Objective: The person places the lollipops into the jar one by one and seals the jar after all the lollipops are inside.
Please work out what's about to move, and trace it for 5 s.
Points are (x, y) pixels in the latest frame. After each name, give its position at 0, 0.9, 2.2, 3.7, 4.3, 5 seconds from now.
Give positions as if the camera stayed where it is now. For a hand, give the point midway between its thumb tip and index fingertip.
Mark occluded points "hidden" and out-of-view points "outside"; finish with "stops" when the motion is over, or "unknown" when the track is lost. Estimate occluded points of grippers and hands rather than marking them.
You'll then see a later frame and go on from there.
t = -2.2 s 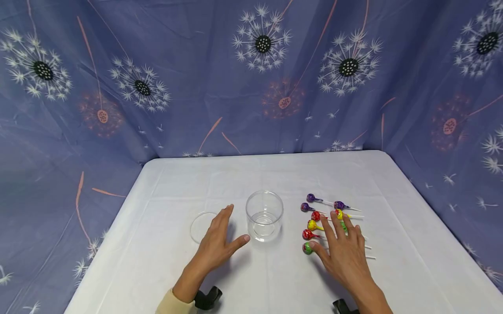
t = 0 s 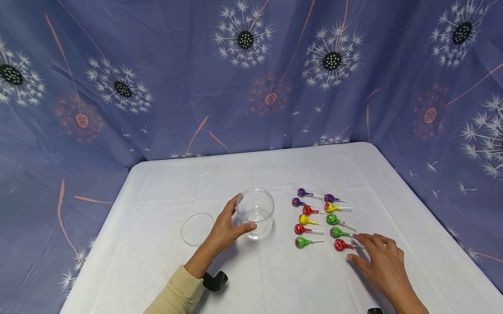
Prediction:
red lollipop: (340, 245) (341, 246) (337, 239) (258, 206) (253, 212) (253, 217)
right hand: (358, 248) (362, 256) (358, 242) (266, 198) (257, 203) (255, 206)

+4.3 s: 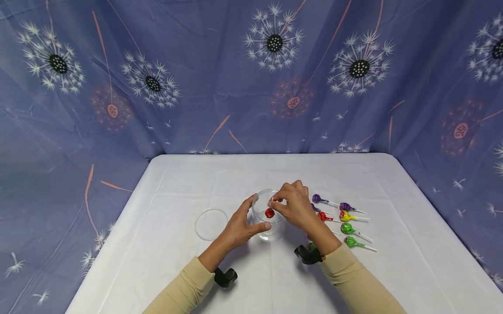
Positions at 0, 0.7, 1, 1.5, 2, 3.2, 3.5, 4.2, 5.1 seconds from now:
green lollipop: (351, 242) (351, 242) (351, 242) (351, 242) (351, 242) (352, 241) (351, 239) (309, 200) (270, 210)
right hand: (274, 205) (272, 207) (277, 204) (326, 212) (367, 234) (376, 248) (376, 242) (332, 198) (277, 202)

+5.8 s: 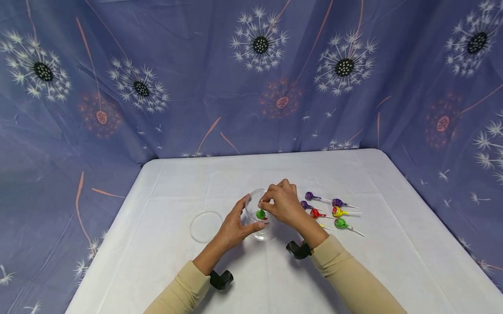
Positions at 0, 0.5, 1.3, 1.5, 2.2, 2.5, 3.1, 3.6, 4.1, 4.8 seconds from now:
green lollipop: (340, 223) (340, 223) (340, 223) (340, 223) (340, 223) (340, 223) (340, 222) (340, 221) (335, 216) (291, 195)
right hand: (264, 206) (263, 203) (322, 208) (339, 215) (358, 230) (363, 233) (363, 234) (366, 226) (355, 209) (310, 185)

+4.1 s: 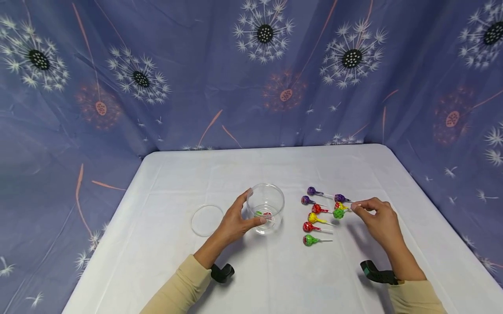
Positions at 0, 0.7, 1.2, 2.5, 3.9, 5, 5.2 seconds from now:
green lollipop: (339, 213) (294, 191) (267, 197) (268, 206) stops
right hand: (359, 206) (313, 181) (279, 187) (267, 194) (352, 198) (361, 213) (360, 213)

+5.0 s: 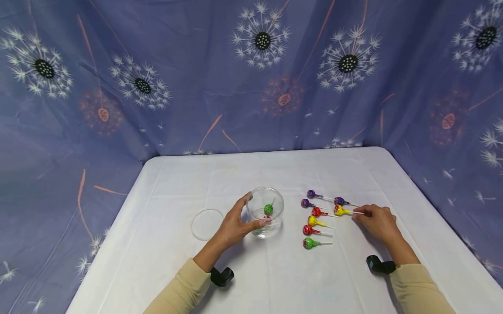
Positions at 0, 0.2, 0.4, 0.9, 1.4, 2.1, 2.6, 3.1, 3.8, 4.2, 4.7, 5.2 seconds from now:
yellow lollipop: (340, 210) (338, 211) (338, 210) (334, 202) (314, 191) (271, 192) (259, 202) (261, 210) (255, 211) stops
right hand: (360, 215) (359, 216) (360, 214) (354, 202) (333, 189) (286, 188) (270, 198) (266, 203) (268, 198) (293, 190) (334, 193) (352, 200)

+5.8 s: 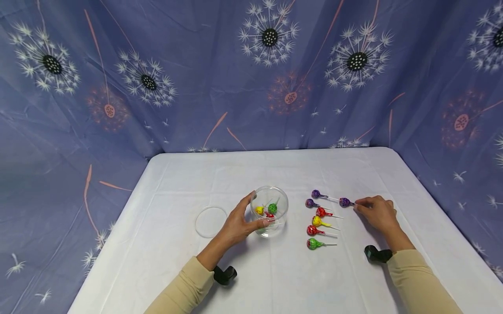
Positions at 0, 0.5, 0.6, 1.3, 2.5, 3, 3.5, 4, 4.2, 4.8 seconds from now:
purple lollipop: (344, 202) (344, 203) (344, 202) (339, 198) (278, 189) (272, 203) (272, 207) hidden hidden hidden
right hand: (362, 205) (362, 209) (362, 208) (358, 195) (294, 181) (280, 194) (276, 199) (278, 198) (283, 193) (318, 208)

